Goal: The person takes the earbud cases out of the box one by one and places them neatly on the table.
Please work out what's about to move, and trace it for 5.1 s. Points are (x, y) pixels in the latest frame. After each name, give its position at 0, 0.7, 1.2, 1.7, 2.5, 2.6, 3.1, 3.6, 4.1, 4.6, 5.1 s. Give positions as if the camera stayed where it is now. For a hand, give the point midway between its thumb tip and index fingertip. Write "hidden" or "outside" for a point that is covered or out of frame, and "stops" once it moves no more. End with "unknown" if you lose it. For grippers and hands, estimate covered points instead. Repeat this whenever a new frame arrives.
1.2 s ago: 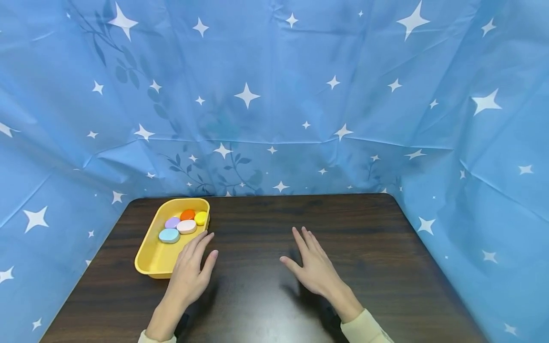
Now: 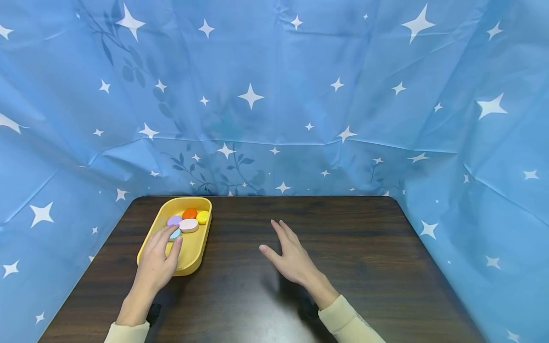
left hand: (183, 234) (161, 232) (153, 232) (149, 232) (147, 233) (148, 233) (150, 234) (151, 236) (153, 237) (155, 237) (158, 238)

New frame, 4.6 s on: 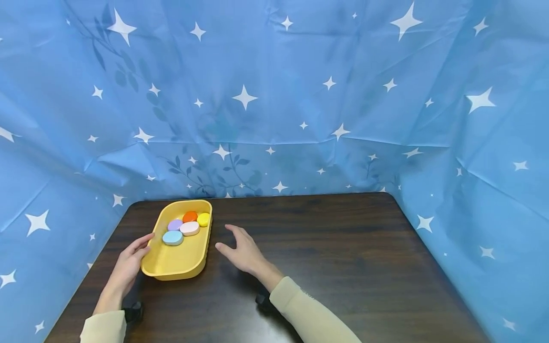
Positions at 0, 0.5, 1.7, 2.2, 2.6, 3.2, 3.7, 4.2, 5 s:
yellow plastic tray: (178, 240) (180, 241) (191, 244) (193, 244) (197, 245) (202, 244) (205, 245) (207, 245) (213, 245)
pale pink earbud case: (190, 229) (192, 228) (203, 232) (204, 232) (207, 232) (212, 232) (214, 232) (217, 232) (221, 233)
left hand: (153, 241) (156, 241) (168, 244) (170, 243) (175, 243) (180, 243) (183, 243) (186, 244) (192, 243)
right hand: (225, 235) (218, 237) (218, 242) (220, 242) (224, 241) (230, 241) (233, 241) (236, 242) (241, 242)

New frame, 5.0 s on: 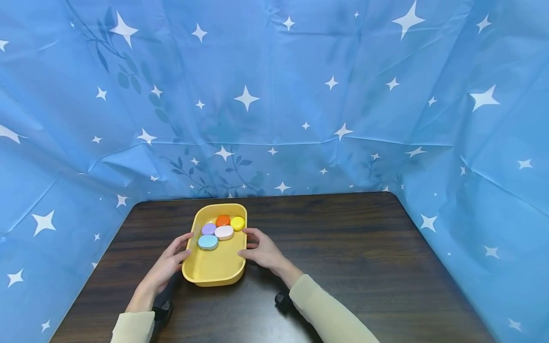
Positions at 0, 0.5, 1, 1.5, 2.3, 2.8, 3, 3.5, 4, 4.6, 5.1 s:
yellow plastic tray: (215, 245) (219, 244) (222, 245) (225, 245) (232, 245) (235, 245) (237, 246) stops
pale pink earbud case: (224, 232) (226, 232) (228, 232) (232, 233) (238, 233) (241, 233) stops
left hand: (195, 243) (197, 243) (201, 242) (204, 242) (212, 242) (215, 242) (216, 243) stops
right hand: (244, 242) (246, 241) (250, 241) (254, 241) (261, 241) (264, 241) (265, 243) (267, 244) (270, 241) (272, 236) (267, 229)

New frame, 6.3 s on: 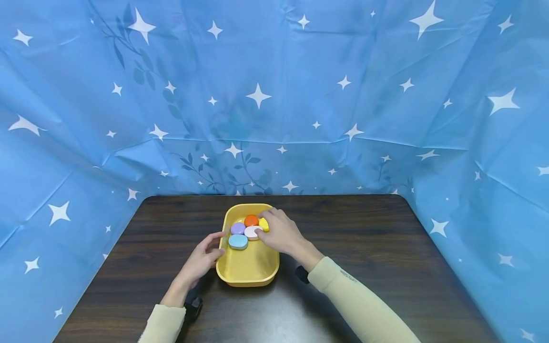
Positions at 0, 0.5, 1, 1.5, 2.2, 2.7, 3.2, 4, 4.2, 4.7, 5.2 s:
right hand: (261, 225) (255, 228) (252, 231) (250, 234) (249, 240) (251, 241) (253, 246) (254, 245) (253, 244) (252, 241) (254, 238)

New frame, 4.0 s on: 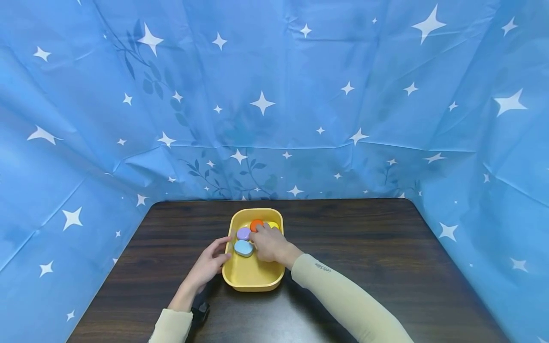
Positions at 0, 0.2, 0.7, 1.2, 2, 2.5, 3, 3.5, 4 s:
pale pink earbud case: hidden hidden hidden (255, 239) (266, 239) (277, 233) (285, 226) (291, 224) (296, 225)
right hand: (259, 249) (258, 248) (257, 245) (259, 242) (268, 238) (279, 232) (287, 224) (294, 223) (298, 226)

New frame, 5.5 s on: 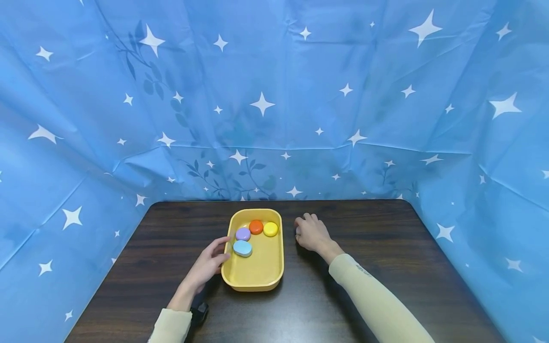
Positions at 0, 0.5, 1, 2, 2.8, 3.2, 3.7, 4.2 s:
right hand: (301, 230) (301, 227) (295, 223) (278, 229) (265, 234) (258, 235) (253, 241) (246, 246)

